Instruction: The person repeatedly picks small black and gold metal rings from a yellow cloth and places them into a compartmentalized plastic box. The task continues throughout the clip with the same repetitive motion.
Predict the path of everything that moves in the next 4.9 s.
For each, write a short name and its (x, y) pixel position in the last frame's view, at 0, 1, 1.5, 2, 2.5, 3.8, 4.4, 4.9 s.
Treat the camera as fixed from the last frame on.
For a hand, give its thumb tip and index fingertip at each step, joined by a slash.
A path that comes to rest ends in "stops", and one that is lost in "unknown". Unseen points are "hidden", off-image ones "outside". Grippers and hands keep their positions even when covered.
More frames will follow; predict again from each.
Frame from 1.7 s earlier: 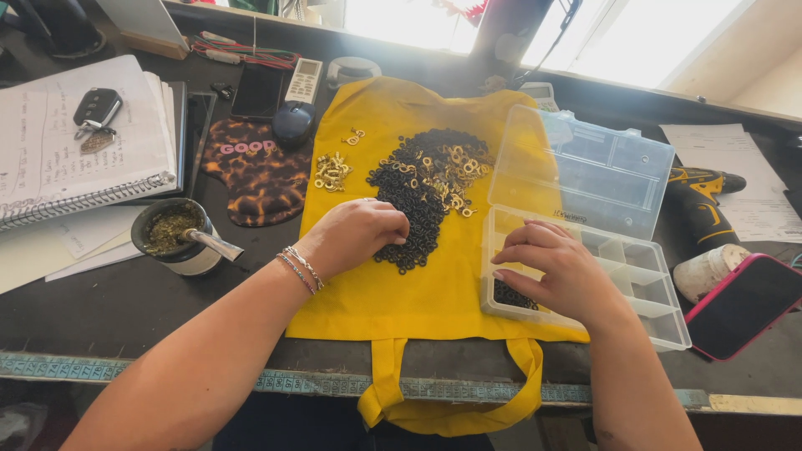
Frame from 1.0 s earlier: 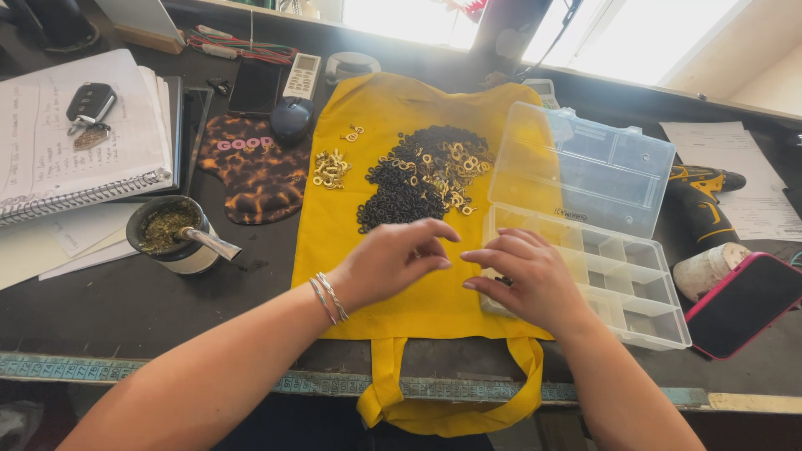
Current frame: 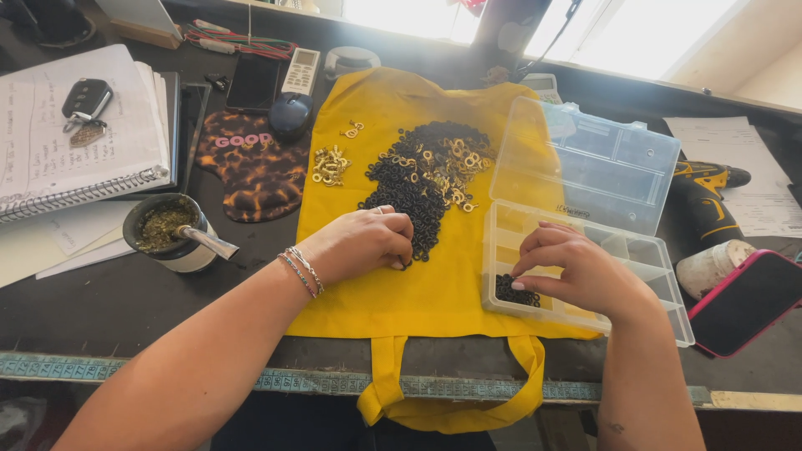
small black ring: hidden hidden hidden (455, 270) (487, 282) hidden hidden hidden
left hand: (403, 265)/(403, 264) (455, 266)/(472, 243) (404, 269)/(400, 263) (453, 275)/(444, 268) (434, 253)/(429, 247) (455, 265)/(458, 261) (428, 249)/(423, 248) (466, 272)/(465, 269)
right hand: (516, 285)/(510, 275) (469, 280)/(468, 273) (524, 283)/(522, 279) (459, 285)/(461, 269) (487, 287)/(496, 286) (473, 281)/(474, 274) (519, 274)/(513, 263) (467, 283)/(466, 274)

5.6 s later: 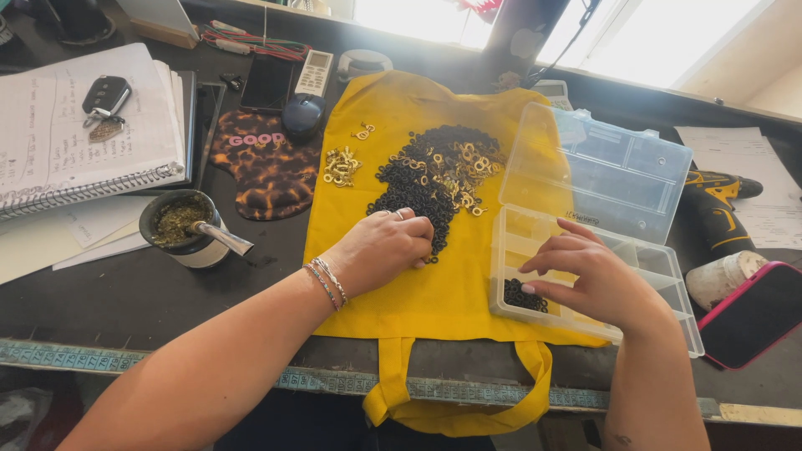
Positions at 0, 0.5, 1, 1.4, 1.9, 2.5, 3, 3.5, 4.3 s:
left hand: (421, 258)/(418, 259) (464, 275)/(457, 269) (431, 260)/(432, 253) (419, 258)/(417, 258) (442, 246)/(434, 244) (431, 250)/(426, 248) (415, 257)/(408, 253) (469, 286)/(461, 278) (407, 271)/(410, 253)
right hand: (527, 291)/(520, 279) (471, 290)/(472, 267) (503, 287)/(511, 289) (527, 290)/(524, 285) (509, 270)/(510, 262) (509, 270)/(507, 266) (524, 297)/(514, 280) (470, 296)/(474, 280) (528, 303)/(535, 304)

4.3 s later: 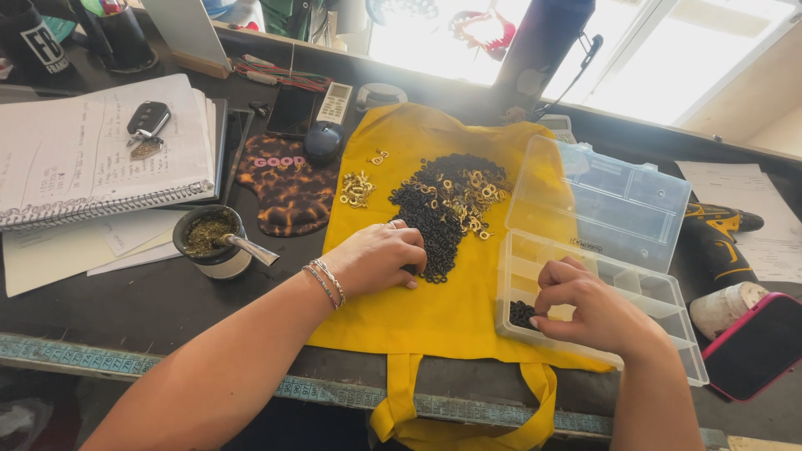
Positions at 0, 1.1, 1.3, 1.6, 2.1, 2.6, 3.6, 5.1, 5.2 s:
small black ring: hidden hidden hidden hidden hidden hidden hidden (480, 303) (497, 301)
left hand: (416, 289)/(419, 273) (426, 278)/(422, 261) (464, 283)/(465, 271) (484, 303)/(495, 294) (411, 270)/(418, 269) (403, 272)/(404, 268) (436, 270)/(443, 266) (482, 304)/(492, 298) (478, 296)/(485, 290)
right hand: (533, 325)/(541, 326) (511, 302)/(514, 297) (494, 304)/(496, 292) (485, 309)/(486, 303) (544, 306)/(537, 307) (534, 300)/(530, 291) (510, 307)/(515, 310) (485, 306)/(485, 302) (501, 304)/(500, 300)

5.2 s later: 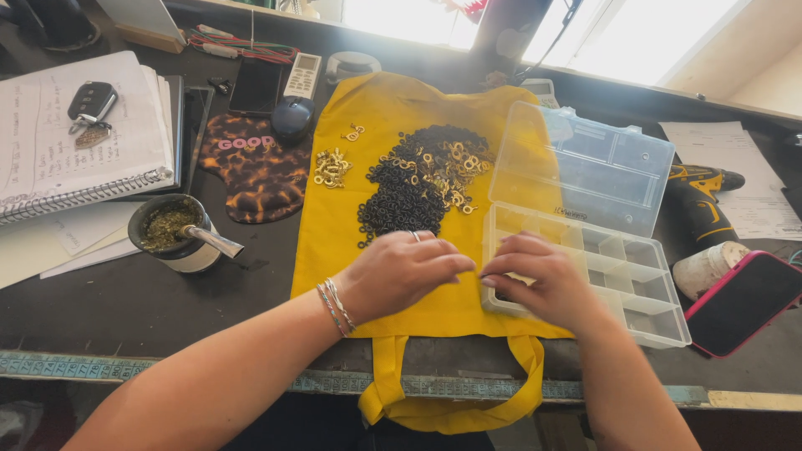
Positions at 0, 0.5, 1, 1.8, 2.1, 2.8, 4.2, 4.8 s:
left hand: (461, 276)/(468, 268) (404, 234)/(397, 231) (380, 256)/(385, 247) (415, 243)/(406, 241) (467, 287)/(465, 283) (381, 271)/(386, 269) (463, 282)/(473, 273) (406, 261)/(402, 255)
right hand: (485, 281)/(484, 277) (510, 293)/(505, 297) (516, 273)/(508, 269) (492, 276)/(489, 264) (467, 296)/(464, 283) (523, 301)/(517, 287) (468, 287)/(466, 281) (521, 296)/(507, 277)

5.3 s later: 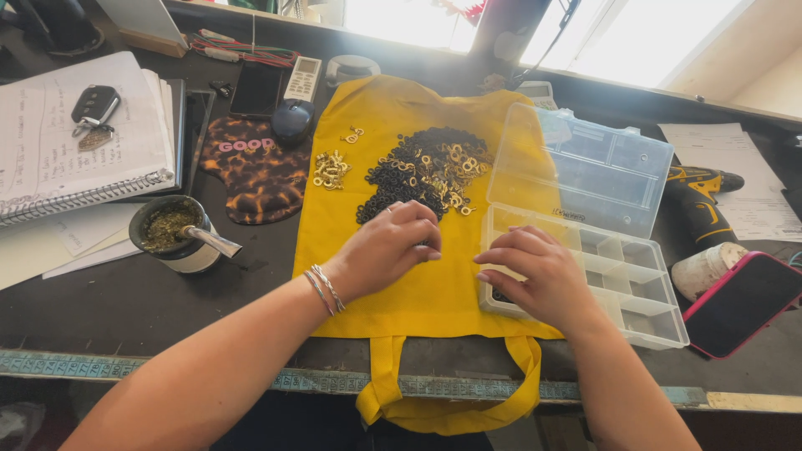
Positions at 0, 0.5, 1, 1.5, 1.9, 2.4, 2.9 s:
left hand: (440, 253)/(432, 248) (455, 257)/(458, 254) (417, 243)/(413, 242) (420, 243)/(415, 240) (456, 261)/(448, 257) (428, 255)/(432, 250) (404, 257)/(397, 256)
right hand: (480, 277)/(479, 264) (476, 275)/(474, 270) (515, 282)/(509, 271) (510, 280)/(501, 270) (475, 278)/(474, 265) (492, 281)/(489, 277) (505, 279)/(502, 263)

